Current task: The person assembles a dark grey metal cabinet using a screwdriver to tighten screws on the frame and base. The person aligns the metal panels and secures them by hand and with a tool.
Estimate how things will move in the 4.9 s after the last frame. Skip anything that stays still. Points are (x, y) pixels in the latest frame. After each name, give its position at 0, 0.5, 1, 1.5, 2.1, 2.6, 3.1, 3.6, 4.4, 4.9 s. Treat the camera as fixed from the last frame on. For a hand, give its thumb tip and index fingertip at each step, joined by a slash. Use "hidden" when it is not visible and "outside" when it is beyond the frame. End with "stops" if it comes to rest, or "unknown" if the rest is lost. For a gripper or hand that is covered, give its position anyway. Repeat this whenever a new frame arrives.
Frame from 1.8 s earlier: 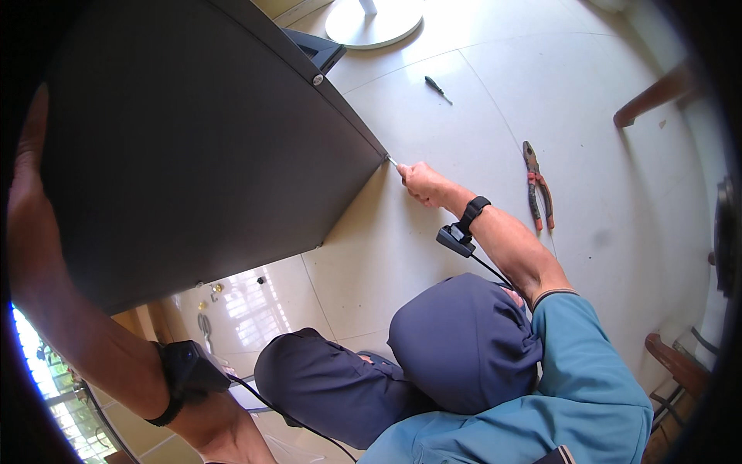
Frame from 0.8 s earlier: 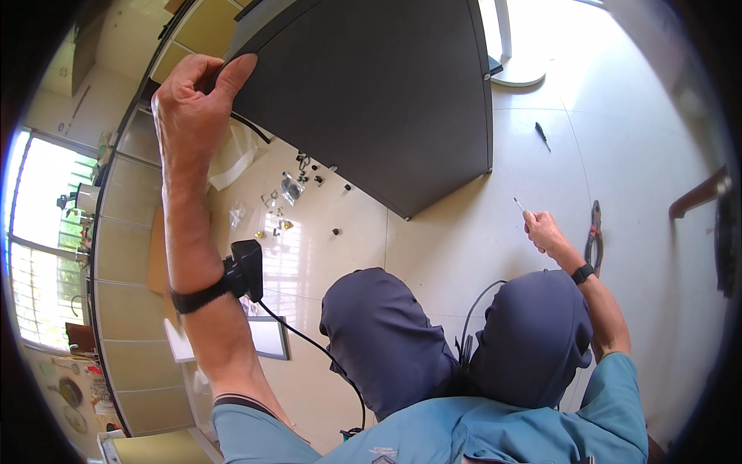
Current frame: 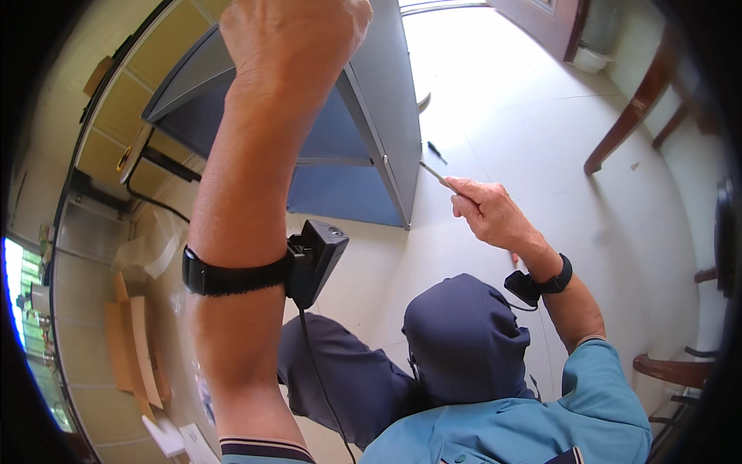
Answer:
dark grey metal cabinet: (330, 122) (335, 110) (334, 112) (337, 113) (333, 114) (302, 97) (308, 94) stops
red-handled screwdriver: (444, 181) (427, 168) (425, 161) (426, 161) (425, 163) (424, 158) (428, 164) (427, 159) (422, 156) (413, 156)
left hand: outside/(316, 5) outside outside (347, 2)/outside outside (392, 91)/(373, 93) (399, 93)/(388, 96) (402, 94)/(390, 97) (402, 95)/(388, 97) (396, 100)/(387, 100)
right hand: (459, 197)/(443, 178) (442, 176)/(428, 162) (446, 164)/(429, 148) (444, 166)/(430, 154) (435, 172)/(447, 183) (453, 163)/(435, 149) (448, 172)/(455, 176) (429, 164)/(447, 172) (413, 151)/(437, 155) (404, 158)/(443, 181)

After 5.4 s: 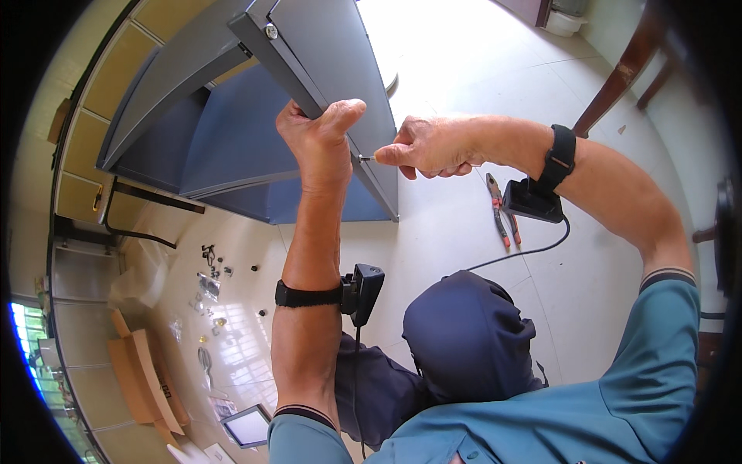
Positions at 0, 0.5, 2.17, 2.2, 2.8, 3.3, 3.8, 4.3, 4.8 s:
red-handled screwdriver: (387, 158) (400, 160) (413, 147) (412, 147) (384, 166) (383, 167) (390, 166) stops
left hand: (357, 102)/(344, 104) (353, 104)/(342, 113) (368, 158)/(350, 126) (367, 158)/(349, 126) (337, 87)/(329, 85) (335, 97)/(332, 98) (335, 96)/(335, 97) (324, 95)/(319, 92) (333, 95)/(330, 95)
right hand: (372, 156)/(419, 178) (412, 157)/(397, 163) (433, 145)/(419, 129) (432, 144)/(417, 129) (422, 165)/(377, 161) (415, 174)/(391, 165) (397, 163)/(392, 171) (389, 162)/(381, 170) (402, 171)/(414, 174)

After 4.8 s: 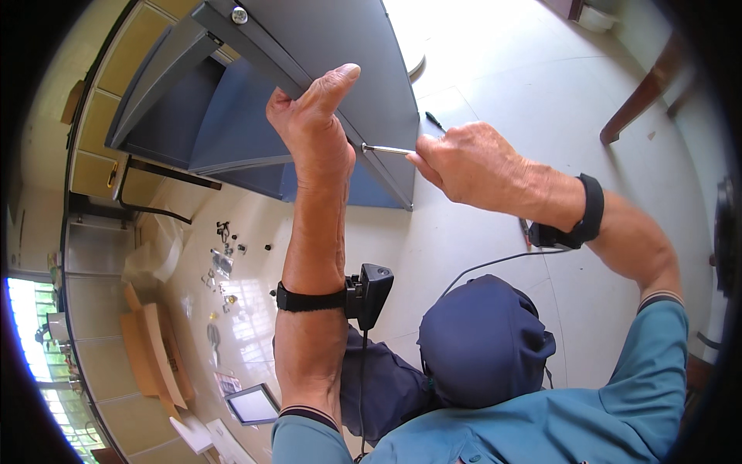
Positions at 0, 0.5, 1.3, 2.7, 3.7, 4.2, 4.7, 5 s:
dark grey metal cabinet: (267, 87) (267, 87) (301, 99) (343, 126) stops
red-handled screwdriver: (409, 153) (407, 153) (445, 210) (436, 211) (431, 213) (431, 208) (433, 215) (431, 208)
left hand: (346, 71)/(344, 71) (349, 74)/(353, 71) (366, 91)/(361, 104) (365, 95)/(354, 92) (347, 92)/(305, 82) (350, 95)/(315, 81) (346, 95)/(322, 76) (342, 94)/(317, 77)
right hand: (423, 156)/(436, 160) (409, 158)/(442, 179) (448, 214)/(448, 212) (448, 218)/(445, 215) (432, 208)/(438, 211) (436, 212)/(441, 213) (429, 213)/(437, 221) (440, 213)/(436, 209)

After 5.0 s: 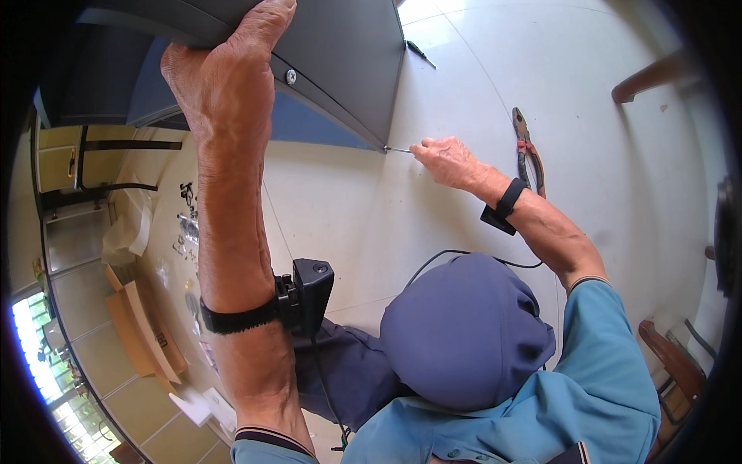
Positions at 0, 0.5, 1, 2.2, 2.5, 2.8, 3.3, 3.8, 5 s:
dark grey metal cabinet: (282, 58) (306, 57) (300, 58) (219, 47) (219, 47) (219, 47) (219, 47) (261, 29) (246, 33)
left hand: (274, 9)/outside outside outside (222, 31)/(180, 49) (372, 156)/(374, 159) (402, 142)/(405, 149) (399, 148)/(397, 153) (380, 136)/(382, 141) (382, 153)/(375, 131)
right hand: (425, 158)/(421, 152) (415, 160)/(420, 165) (421, 158)/(423, 159) (414, 157)/(417, 166) (421, 147)/(420, 158) (417, 148)/(416, 154) (422, 172)/(420, 161) (424, 174)/(415, 161) (415, 144)/(417, 163)

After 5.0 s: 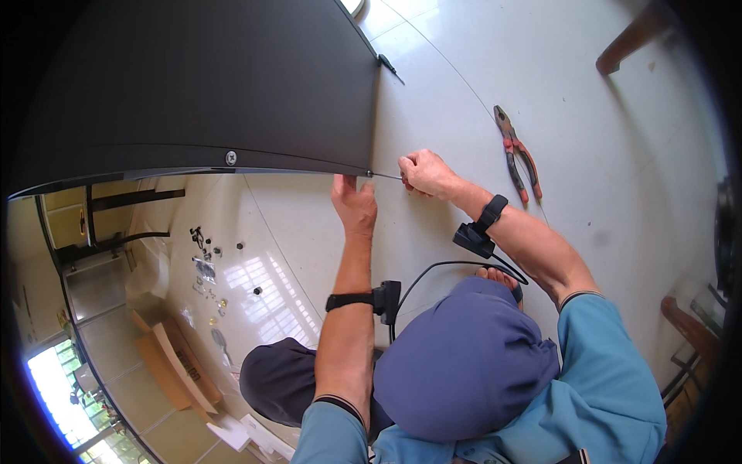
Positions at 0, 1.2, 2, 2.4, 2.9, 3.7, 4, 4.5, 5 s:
dark grey metal cabinet: (215, 90) (220, 100) (220, 100) (220, 100) (219, 103) (211, 95) (212, 93) (209, 95) (216, 107)
left hand: (369, 180)/(358, 159) (382, 171)/(387, 168) (382, 173)/(388, 171) (381, 172)/(384, 173) (360, 171)/(358, 165) (353, 172)/(357, 175) (359, 175)/(355, 169) (384, 171)/(388, 175) (362, 173)/(355, 175)
right hand: (401, 163)/(407, 182) (404, 179)/(411, 179) (404, 183)/(413, 183) (408, 189)/(410, 180) (414, 189)/(394, 175) (394, 178)/(392, 189) (399, 171)/(402, 187) (399, 166)/(410, 171) (413, 187)/(406, 172)

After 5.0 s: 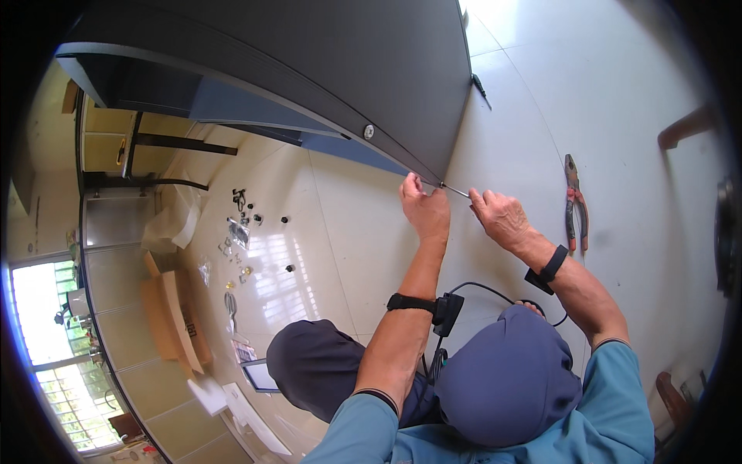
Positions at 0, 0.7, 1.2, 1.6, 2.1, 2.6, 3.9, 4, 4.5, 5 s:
dark grey metal cabinet: (301, 75) (307, 77) (287, 60) (296, 62) (302, 66) stops
left hand: (431, 182)/(424, 182) (438, 175)/(430, 175) (426, 183)/(427, 173) (451, 185)/(441, 171) (444, 183)/(437, 172) (444, 184)/(435, 170) (450, 185)/(435, 169) (450, 185)/(436, 169) (446, 185)/(432, 170) (443, 184)/(431, 169)
right hand: (475, 208)/(472, 192) (466, 189)/(466, 202) (466, 185)/(467, 198) (474, 181)/(474, 204) (469, 207)/(473, 200) (465, 198)/(471, 197) (462, 195)/(458, 205) (462, 195)/(457, 208) (466, 207)/(465, 200) (457, 197)/(458, 202)

